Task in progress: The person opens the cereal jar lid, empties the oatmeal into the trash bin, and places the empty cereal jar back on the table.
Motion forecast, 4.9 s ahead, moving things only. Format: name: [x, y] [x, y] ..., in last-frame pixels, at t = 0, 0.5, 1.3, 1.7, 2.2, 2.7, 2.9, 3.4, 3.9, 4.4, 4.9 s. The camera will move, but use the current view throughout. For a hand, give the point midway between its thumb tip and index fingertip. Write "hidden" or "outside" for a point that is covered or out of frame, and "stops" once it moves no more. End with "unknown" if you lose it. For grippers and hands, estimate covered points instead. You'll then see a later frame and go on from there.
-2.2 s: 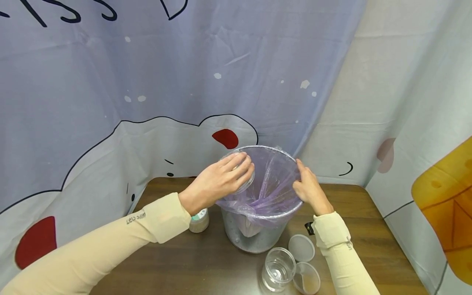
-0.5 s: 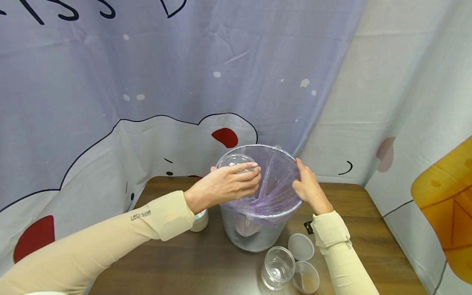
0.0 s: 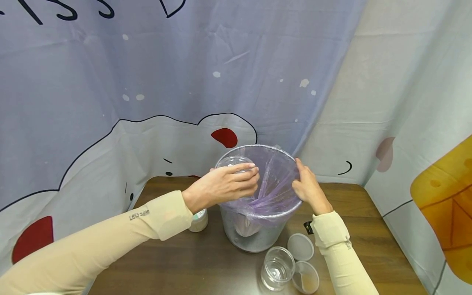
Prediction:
left hand: [240, 177] [242, 178] [235, 172] [232, 171] [231, 172] [228, 173] [226, 174] [225, 172] [232, 172] [238, 173] [241, 177]

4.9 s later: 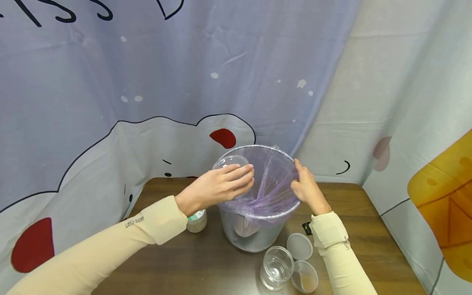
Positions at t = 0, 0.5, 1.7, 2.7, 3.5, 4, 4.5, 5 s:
clear plastic jar: [234, 175] [238, 176] [240, 175] [243, 174] [235, 180] [234, 190] [240, 217] [243, 242]
left hand: [240, 177] [233, 177] [247, 178] [239, 171] [232, 182] [235, 192] [243, 217] [246, 242]

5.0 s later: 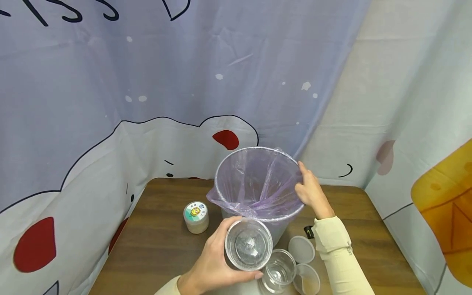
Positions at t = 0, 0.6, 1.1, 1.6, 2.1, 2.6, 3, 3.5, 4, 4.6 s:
clear plastic jar: [248, 244] [251, 262] [246, 270] [247, 274] stops
left hand: [250, 244] [248, 262] [244, 267] [245, 272] [247, 273] [246, 271] [246, 271] [233, 268] [188, 228] [195, 219]
right hand: [297, 172] [296, 172] [297, 172] [297, 172] [297, 172] [297, 171] [302, 164] [305, 196] [286, 227] [262, 243]

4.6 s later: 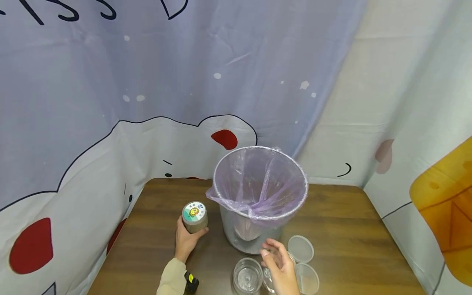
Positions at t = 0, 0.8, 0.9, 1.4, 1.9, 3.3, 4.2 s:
clear jar of oatmeal: [195, 222] [196, 226] [196, 226] [202, 238] [216, 252] [250, 266] [249, 265]
jar lid with cartoon sticker: [194, 212] [196, 217] [195, 217] [204, 230] [221, 246] [266, 263] [266, 261]
left hand: [194, 219] [196, 220] [194, 221] [202, 233] [217, 248] [253, 262] [254, 263]
right hand: [262, 243] [239, 252] [236, 253] [235, 255] [236, 254] [257, 252] [259, 251]

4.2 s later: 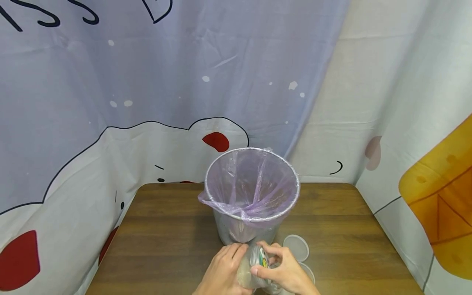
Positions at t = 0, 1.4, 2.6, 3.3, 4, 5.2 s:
right hand: [253, 253] [255, 249] [250, 259] [248, 265] [253, 248] [247, 264]

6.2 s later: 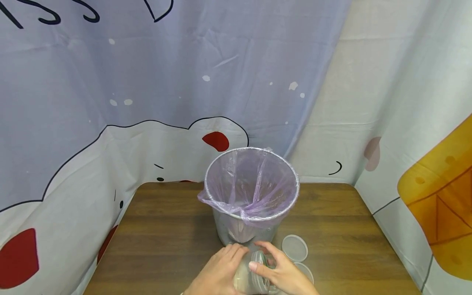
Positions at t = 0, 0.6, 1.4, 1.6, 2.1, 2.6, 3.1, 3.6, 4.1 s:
clear jar of oatmeal: [244, 272] [244, 267] [238, 269] [237, 272] [235, 272] [235, 273] [235, 274] [232, 269] [232, 263]
jar lid with cartoon sticker: [261, 271] [260, 266] [257, 268] [256, 270] [255, 270] [260, 268] [272, 264] [293, 255] [305, 251]
left hand: [248, 270] [245, 264] [243, 267] [241, 269] [240, 269] [236, 269] [231, 269] [230, 268] [231, 262]
right hand: [252, 250] [251, 251] [245, 262] [244, 265] [242, 266] [248, 263] [261, 257] [279, 248] [292, 243]

